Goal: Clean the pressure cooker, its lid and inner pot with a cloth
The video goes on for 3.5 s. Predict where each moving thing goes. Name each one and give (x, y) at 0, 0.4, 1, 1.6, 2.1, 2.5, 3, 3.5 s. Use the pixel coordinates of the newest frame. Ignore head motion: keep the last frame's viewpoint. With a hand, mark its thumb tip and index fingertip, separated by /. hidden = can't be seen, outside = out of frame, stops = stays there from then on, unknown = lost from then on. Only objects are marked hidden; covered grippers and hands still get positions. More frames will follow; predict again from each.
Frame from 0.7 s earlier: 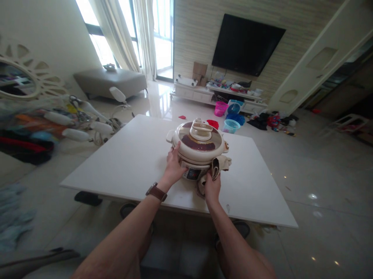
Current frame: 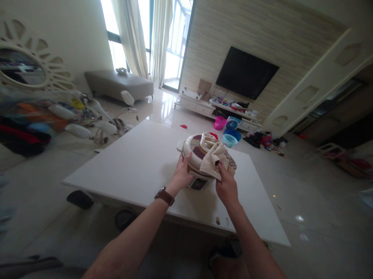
beige patterned cloth: (217, 160) (226, 155) (220, 182) (225, 184) (219, 186) (217, 186) (214, 188) (211, 190)
right hand: (216, 180)/(216, 162) (226, 167)/(229, 158) (215, 182)/(214, 181) (225, 182)/(225, 179) (218, 184)/(219, 181) (216, 185)/(217, 182) unknown

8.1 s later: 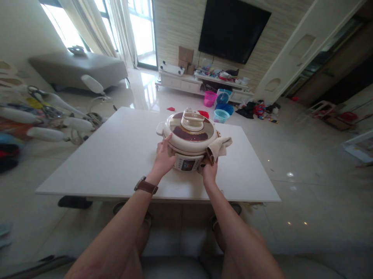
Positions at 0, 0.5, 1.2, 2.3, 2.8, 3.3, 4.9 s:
beige patterned cloth: (216, 150) (212, 162) hidden (214, 180) (214, 180) (214, 180) (218, 177)
left hand: (173, 158)/(172, 134) (172, 158)/(172, 134) (175, 156)/(172, 134) (200, 173)/(183, 159) (187, 162)/(172, 151) unknown

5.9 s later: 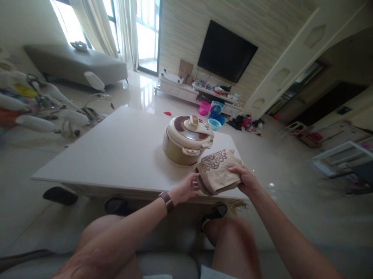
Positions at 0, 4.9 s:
beige patterned cloth: (219, 171) (167, 154)
right hand: (227, 170)/(225, 164) (197, 158)/(197, 151)

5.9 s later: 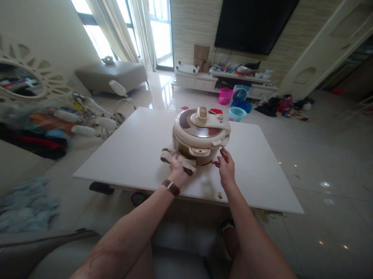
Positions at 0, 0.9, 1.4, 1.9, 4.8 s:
beige patterned cloth: (178, 160) (188, 125) (174, 135) (181, 134) (190, 166)
left hand: (178, 153)/(181, 152) (189, 137)/(186, 129) (187, 144)/(184, 139) (195, 150)/(191, 138) (189, 159)/(191, 157)
right hand: (218, 156)/(221, 147) (217, 159)/(220, 149) (214, 157)/(221, 142) (210, 158)/(219, 142) (213, 162)/(220, 142)

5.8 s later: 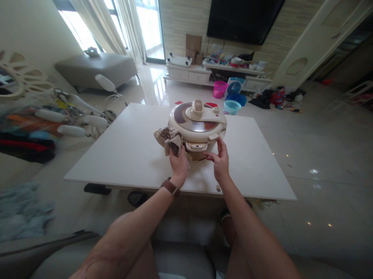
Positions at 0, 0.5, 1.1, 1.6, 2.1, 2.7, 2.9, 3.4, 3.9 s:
left hand: (183, 145)/(179, 140) (183, 145)/(179, 139) (182, 145)/(178, 140) (181, 145)/(178, 141) (181, 146)/(179, 143) (182, 147)/(180, 143) (182, 147)/(180, 143) (177, 145)/(175, 142) (170, 143)/(168, 140)
right hand: (209, 154)/(218, 135) (210, 154)/(215, 137) (209, 157)/(208, 137) (210, 156)/(211, 136) (206, 144)/(205, 152) (209, 140)/(205, 149) (209, 140)/(207, 149) (207, 143)/(205, 150) (204, 143)/(209, 147)

